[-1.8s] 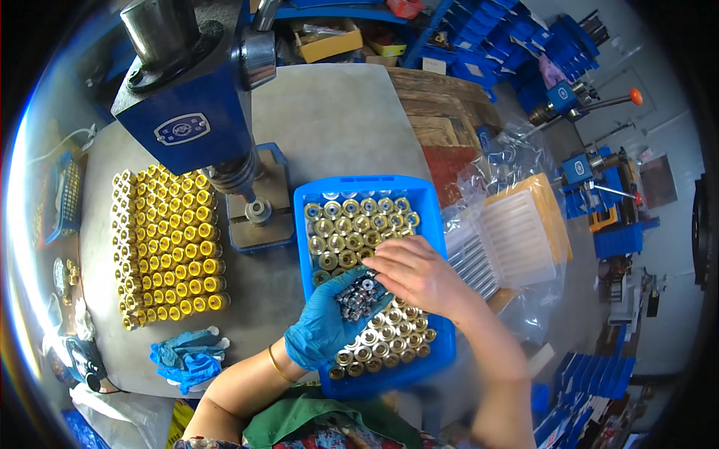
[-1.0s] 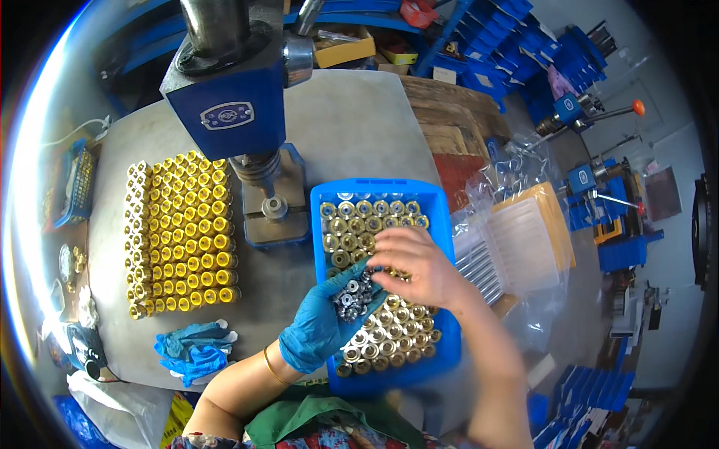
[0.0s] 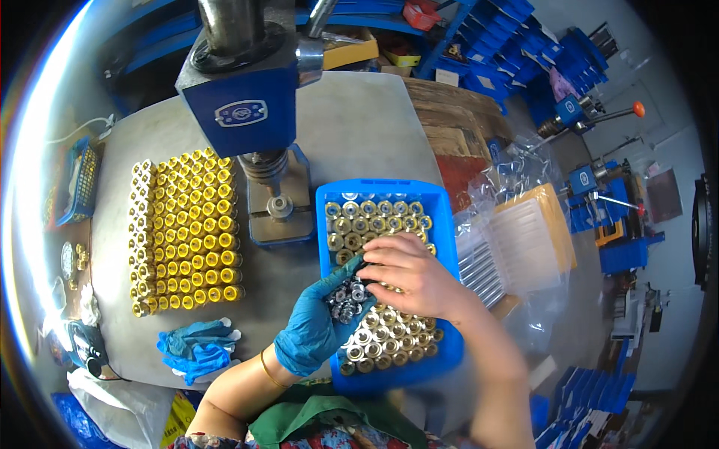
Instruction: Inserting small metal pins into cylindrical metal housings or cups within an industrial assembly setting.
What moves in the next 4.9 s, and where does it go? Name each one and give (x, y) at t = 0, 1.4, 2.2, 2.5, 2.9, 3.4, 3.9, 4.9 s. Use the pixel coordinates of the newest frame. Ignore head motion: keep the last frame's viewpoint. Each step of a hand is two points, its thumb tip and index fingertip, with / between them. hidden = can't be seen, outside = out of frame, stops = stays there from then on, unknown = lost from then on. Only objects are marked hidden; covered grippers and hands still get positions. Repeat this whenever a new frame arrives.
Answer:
handful of small silver metal pins: (347, 300) (334, 301) (332, 303) (322, 300) (348, 306) (335, 308) (356, 312) (366, 310)
left hand: (340, 271)/(359, 260) (330, 275)/(351, 263) (326, 280)/(347, 270) (314, 272)/(334, 256) (339, 283)/(358, 275) (331, 282)/(352, 270) (350, 289)/(370, 280) (359, 285)/(380, 276)
right hand: (372, 288)/(367, 275) (357, 236)/(357, 226) (351, 272)/(351, 261) (352, 252)/(345, 242) (367, 294)/(362, 282) (367, 252)/(365, 242) (384, 308)/(376, 296) (389, 299)/(386, 287)

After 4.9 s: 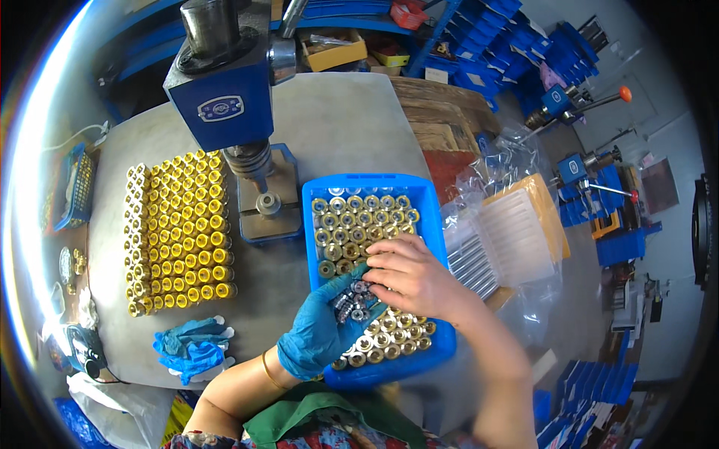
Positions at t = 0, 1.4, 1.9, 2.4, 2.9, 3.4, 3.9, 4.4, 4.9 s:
handful of small silver metal pins: (354, 303) (365, 301) (363, 300) (362, 298) (362, 302) (365, 303) (361, 307) (362, 306) (370, 314)
left hand: (346, 278)/(367, 269) (356, 279)/(376, 273) (361, 274)/(380, 270) (358, 276)/(381, 268) (351, 281)/(370, 278) (368, 286)/(382, 276) (360, 289)/(378, 279) (363, 299)/(377, 283) (382, 316)/(387, 303)
right hand: (376, 291)/(372, 279) (386, 296)/(383, 285) (399, 244)/(401, 236) (397, 242)/(395, 234) (374, 294)/(369, 278) (394, 247)/(397, 240) (382, 260)/(375, 252) (385, 299)/(381, 289) (389, 312)/(385, 300)

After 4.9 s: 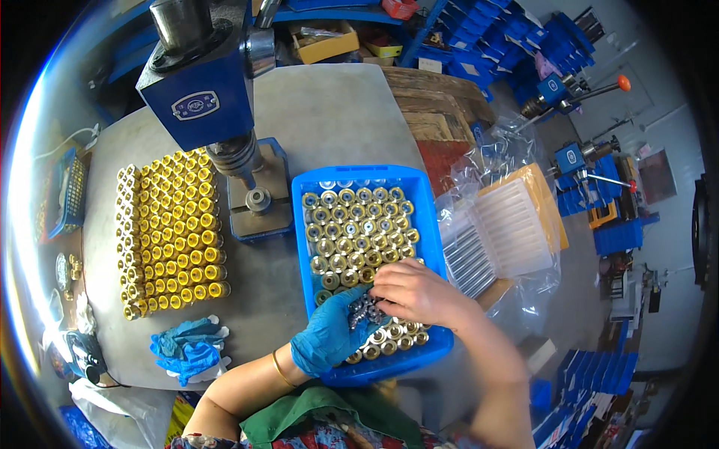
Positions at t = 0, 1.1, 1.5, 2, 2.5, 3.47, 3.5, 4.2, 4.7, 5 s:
handful of small silver metal pins: (364, 310) (358, 293) (357, 297) (357, 295) (360, 296) (357, 290) (356, 291) (365, 302) (361, 298) (361, 297)
left hand: (376, 311)/(381, 297) (350, 272)/(369, 263) (354, 278)/(373, 269) (353, 276)/(369, 267) (378, 302)/(377, 274) (362, 273)/(375, 262) (362, 273)/(374, 261) (388, 310)/(388, 286) (364, 279)/(379, 271) (365, 286)/(375, 276)
right hand: (383, 307)/(378, 295) (382, 285)/(376, 271) (382, 271)/(382, 259) (381, 292)/(375, 280) (387, 299)/(382, 288) (403, 242)/(405, 234) (400, 248)/(402, 240) (392, 303)/(384, 292) (403, 249)/(407, 245) (383, 291)/(379, 279)

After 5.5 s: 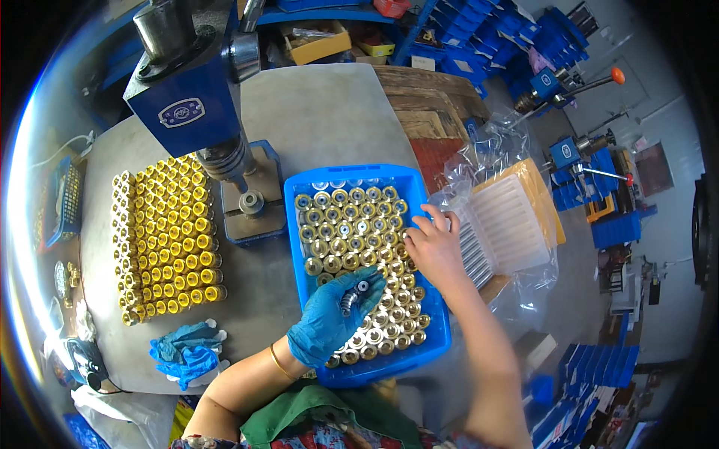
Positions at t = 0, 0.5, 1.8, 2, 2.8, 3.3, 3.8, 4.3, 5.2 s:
handful of small silver metal pins: (353, 297) (352, 299) (327, 311) (315, 313) (298, 312) (309, 317) (289, 320) (314, 319) (318, 323)
left hand: (357, 278)/(372, 271) (345, 272)/(365, 263) (305, 285)/(331, 276) (292, 280)/(325, 273) (274, 283)/(315, 275) (283, 288)/(324, 282) (262, 295)/(304, 291) (289, 294)/(325, 286) (298, 294)/(331, 282)
right hand: (410, 239)/(413, 235) (374, 294)/(373, 283) (345, 301)/(329, 288) (337, 311)/(325, 298) (330, 257)/(329, 247) (329, 320)/(330, 309) (331, 273)/(328, 264) (329, 325)/(320, 307) (331, 337)/(327, 323)

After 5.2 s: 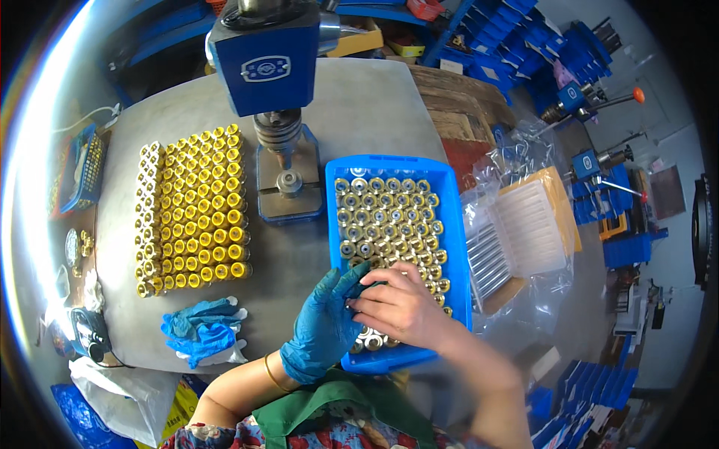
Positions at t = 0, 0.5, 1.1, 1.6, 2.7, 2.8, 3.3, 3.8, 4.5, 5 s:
bunch of stacked silver metal pins: hidden hidden hidden (474, 235) (443, 209) (439, 205) (433, 210) (421, 203) (435, 220) (373, 216)
left hand: (334, 275)/(366, 267) (349, 269)/(376, 263) (336, 255)/(369, 244) (464, 212)/(474, 213) (466, 198)/(474, 193) (465, 194)/(473, 190) (457, 198)/(476, 195) (454, 190)/(461, 180) (454, 200)/(474, 205) (419, 221)/(423, 198)
right hand: (361, 321)/(359, 306) (366, 310)/(366, 293) (434, 250)/(438, 240) (476, 238)/(486, 218) (484, 230)/(498, 219) (456, 248)/(468, 230) (462, 224)/(482, 206) (475, 245)/(482, 231) (468, 233)/(489, 209) (453, 245)/(466, 227)

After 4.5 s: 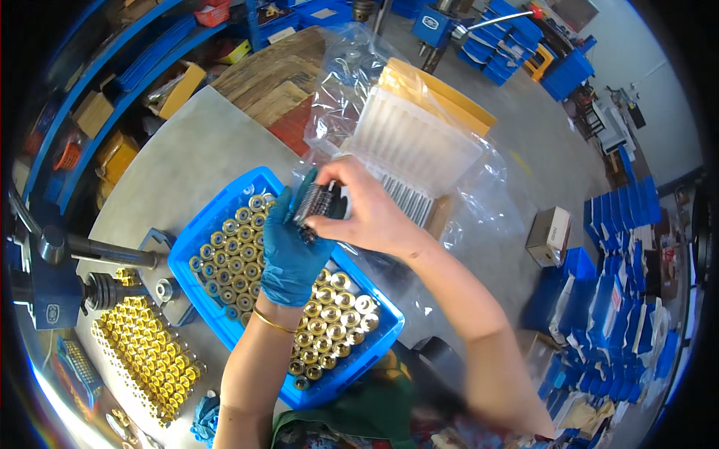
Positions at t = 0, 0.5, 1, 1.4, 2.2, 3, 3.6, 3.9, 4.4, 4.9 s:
bunch of stacked silver metal pins: (313, 209) (247, 258) (226, 318) (294, 341) (325, 333) (318, 325) stops
left hand: (288, 195)/(316, 179) (265, 247)/(260, 218) (264, 323)/(241, 291) (287, 339)/(290, 326) (281, 330)/(295, 311) (275, 318)/(284, 300) (279, 318)/(286, 297) (279, 321)/(286, 298) (277, 315)/(279, 299) (274, 314)/(282, 298)
right hand: (315, 222)/(321, 179) (350, 216)/(353, 189) (251, 340)/(253, 311) (287, 329)/(283, 316) (297, 296)/(291, 286) (304, 277)/(298, 266) (308, 316)/(305, 306) (308, 318)/(305, 306) (302, 313)/(301, 303) (298, 313)/(297, 301)

